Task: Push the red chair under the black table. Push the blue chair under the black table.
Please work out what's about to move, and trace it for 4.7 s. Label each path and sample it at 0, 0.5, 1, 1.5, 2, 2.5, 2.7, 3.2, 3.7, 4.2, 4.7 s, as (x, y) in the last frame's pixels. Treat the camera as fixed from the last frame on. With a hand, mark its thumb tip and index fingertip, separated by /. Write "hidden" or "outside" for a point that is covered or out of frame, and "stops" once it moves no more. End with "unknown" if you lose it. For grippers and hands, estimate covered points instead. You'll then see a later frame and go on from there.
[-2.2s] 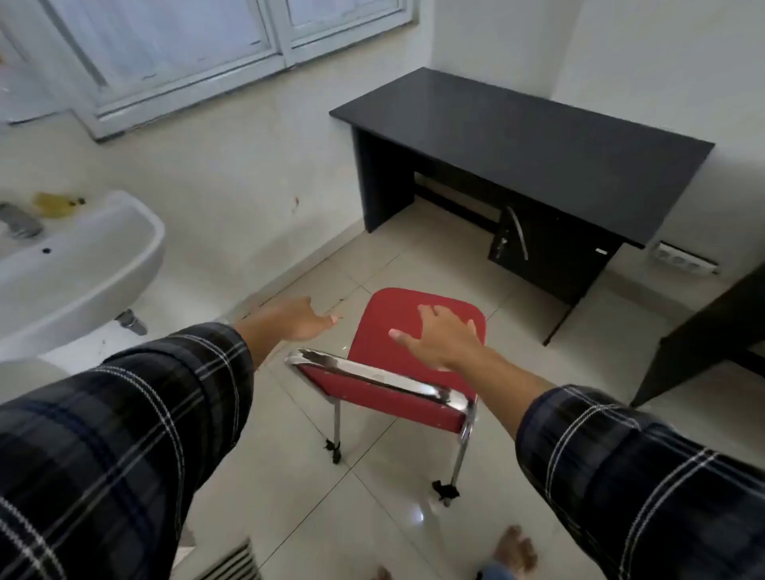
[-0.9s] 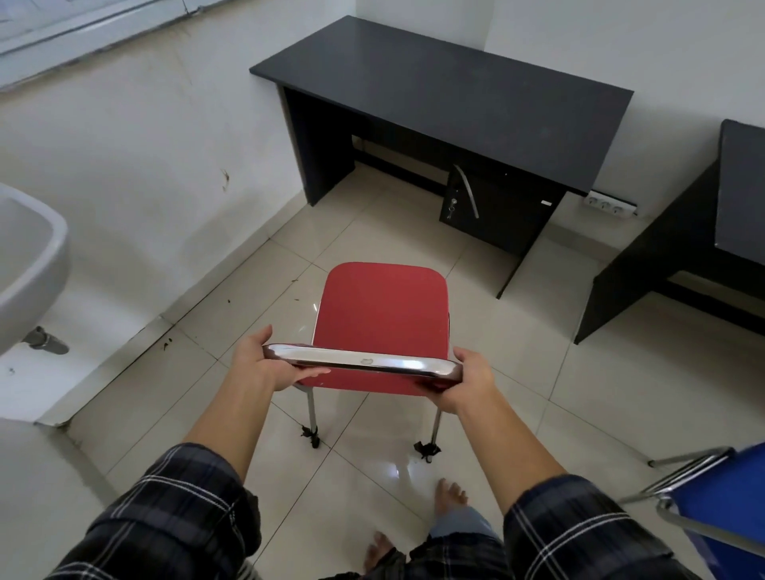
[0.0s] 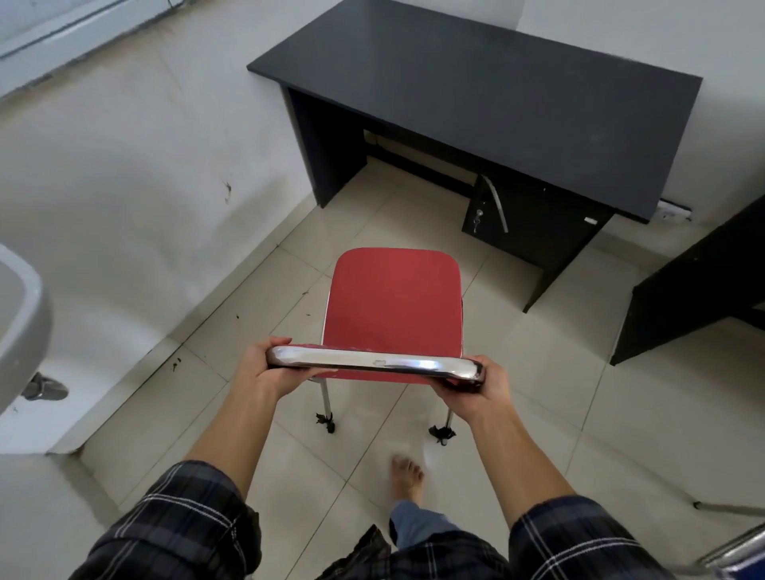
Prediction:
red padded chair with chrome frame: (388, 335) (360, 252) (349, 198) (361, 163) (351, 148) (343, 139) (340, 138) (339, 142) (340, 139) (353, 145) (353, 145)
left hand: (300, 352)/(301, 353) (279, 253)/(288, 266) (271, 174)/(279, 193) (294, 126)/(302, 143) (287, 91)/(291, 105) (285, 63)/(289, 81) (286, 55)/(291, 69) (286, 56)/(292, 69) (285, 47)/(289, 63) (337, 61)/(333, 68) (486, 213)/(492, 205)
right hand: (455, 367)/(451, 358) (410, 264)/(410, 272) (384, 199)/(387, 206) (391, 144)/(396, 165) (373, 118)/(378, 133) (359, 99)/(366, 117) (359, 98)/(364, 105) (360, 99)/(360, 104) (362, 86)/(356, 89) (362, 95)/(378, 111) (472, 275)/(516, 286)

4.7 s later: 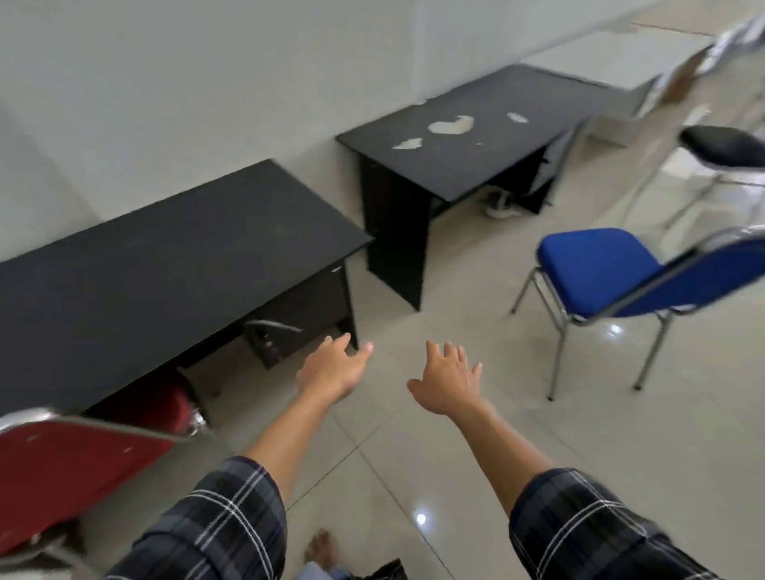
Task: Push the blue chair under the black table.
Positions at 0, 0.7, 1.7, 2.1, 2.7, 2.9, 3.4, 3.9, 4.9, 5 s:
blue padded chair with chrome frame: (633, 281) (633, 281) (633, 281) (628, 275) (633, 279) (636, 278) (643, 275) (645, 273) (600, 226) (594, 219)
left hand: (370, 339)/(348, 330) (669, 285)/(632, 266) outside/(752, 228) (748, 230)/(736, 245) (714, 237)/(723, 240) (730, 237)/(733, 237) (739, 238)/(733, 237) (726, 241)/(721, 238) (638, 186)/(629, 185) (628, 180)/(620, 179)
right hand: (412, 379)/(430, 347) (703, 331)/(755, 323) outside outside outside outside outside outside (708, 193)/(687, 207) (698, 185)/(677, 198)

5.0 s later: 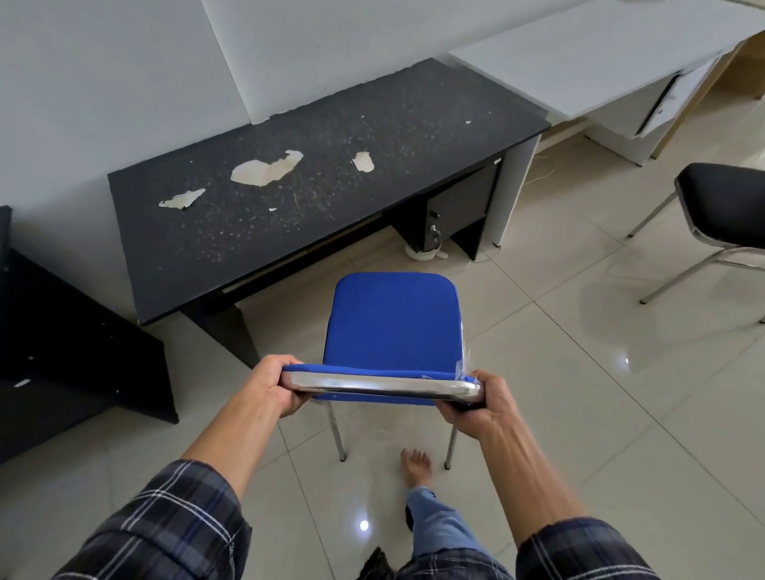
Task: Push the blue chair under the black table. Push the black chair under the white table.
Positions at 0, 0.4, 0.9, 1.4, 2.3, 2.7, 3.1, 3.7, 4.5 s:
blue padded chair with chrome frame: (390, 353) (361, 303) (324, 291) (312, 286) (307, 294) (309, 285) (295, 280) stops
left hand: (307, 376)/(303, 367) (293, 307)/(287, 303) (258, 283)/(254, 282) (239, 257)/(233, 255) (224, 250)/(237, 265) (261, 241)/(218, 247) (290, 275)/(253, 265) (540, 259)/(498, 227) outside
right hand: (459, 388)/(453, 382) (422, 296)/(420, 300) (370, 244)/(371, 257) (344, 219)/(346, 234) (342, 213)/(343, 228) (350, 197)/(351, 214) (336, 222)/(358, 217) (588, 267)/(621, 236) outside

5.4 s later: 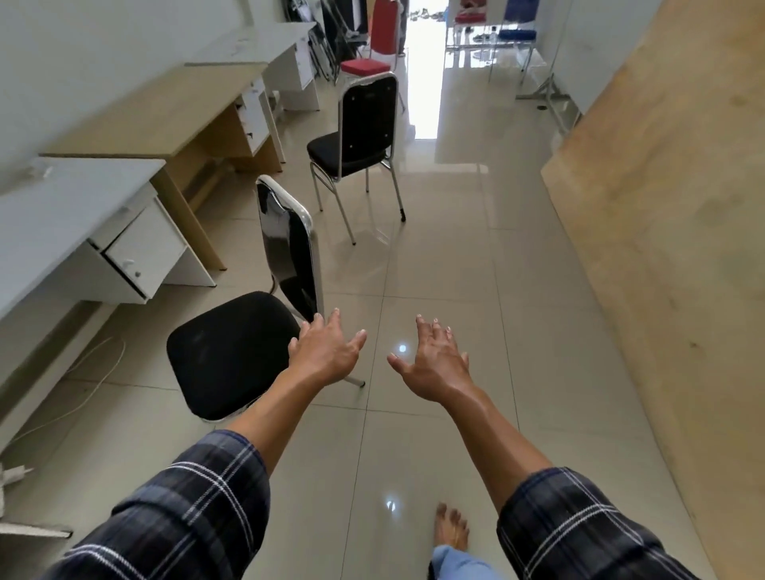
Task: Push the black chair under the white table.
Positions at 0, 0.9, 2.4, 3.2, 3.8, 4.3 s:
black padded chair with chrome frame: (257, 323) (257, 323) (253, 300) (259, 296) (246, 305) (183, 309)
left hand: (363, 330)/(334, 305) (317, 181)/(286, 171) (271, 196)/(290, 194) (294, 223)/(296, 236) (274, 258)/(274, 268) (189, 280)/(188, 288)
right hand: (389, 352)/(423, 312) (341, 179)/(349, 151) (258, 182)/(257, 192) (253, 190)/(260, 191) (255, 206)/(254, 215) (192, 220)/(193, 227)

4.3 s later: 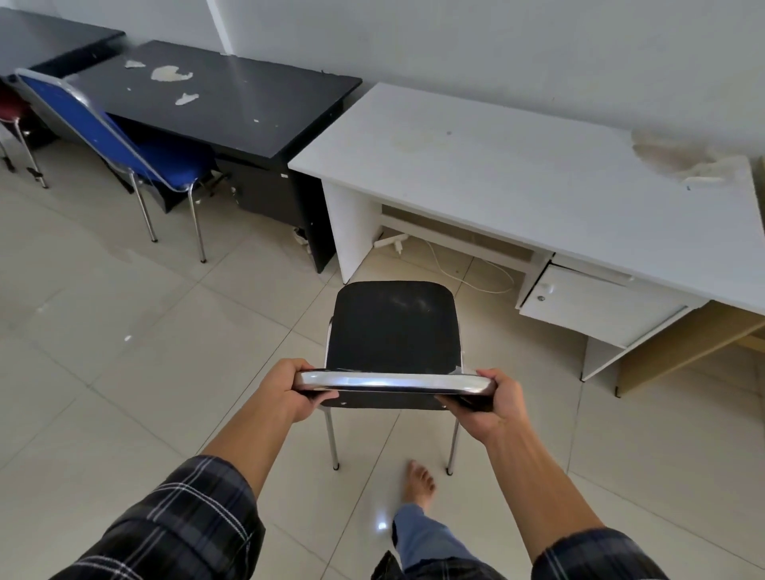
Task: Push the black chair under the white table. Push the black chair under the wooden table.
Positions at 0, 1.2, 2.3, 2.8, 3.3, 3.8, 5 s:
black padded chair with chrome frame: (394, 356) (397, 206) (398, 190) (396, 191) (391, 192) (393, 248) (393, 248)
left hand: (318, 375)/(315, 373) (351, 187)/(350, 191) (361, 170)/(360, 168) (361, 170)/(360, 168) (340, 162)/(349, 172) (450, 194)/(436, 201) outside
right hand: (470, 377)/(463, 376) (441, 216)/(441, 227) (447, 192)/(445, 198) (455, 194)/(455, 204) (448, 184)/(462, 193) (483, 264)/(525, 264) outside

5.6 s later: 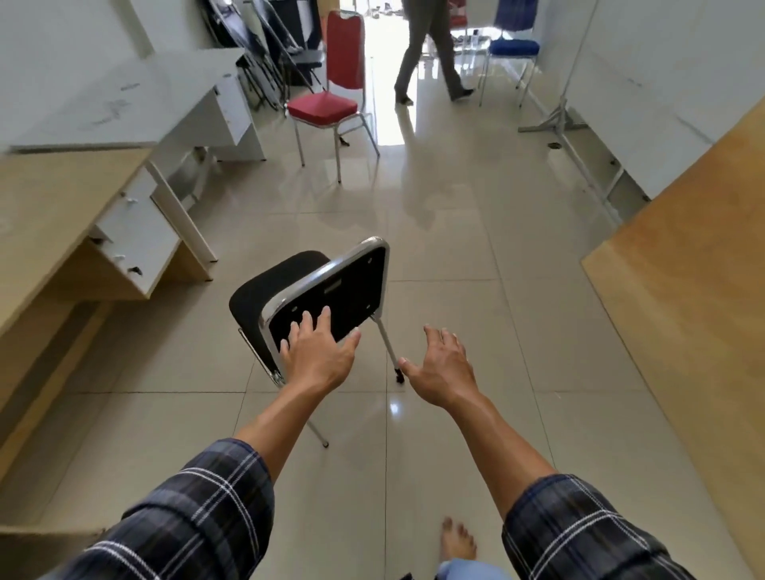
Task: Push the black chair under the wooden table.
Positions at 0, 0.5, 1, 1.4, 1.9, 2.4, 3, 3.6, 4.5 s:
black padded chair with chrome frame: (313, 301) (322, 269) (315, 259) (317, 256) (306, 252) (203, 271) (92, 308) outside outside
left hand: (355, 326)/(323, 302) (308, 272)/(287, 276) (277, 293)/(283, 306) (285, 296)/(282, 296) (269, 296)/(264, 293) (161, 315)/(157, 313) (50, 362)/(43, 367) outside outside
right hand: (401, 355)/(431, 321) (362, 252)/(378, 224) (362, 231)/(372, 239) (361, 239)/(362, 252) (349, 239)/(350, 250) (253, 251)/(256, 260) (147, 277)/(149, 282) (31, 282)/(44, 293) outside/(14, 289)

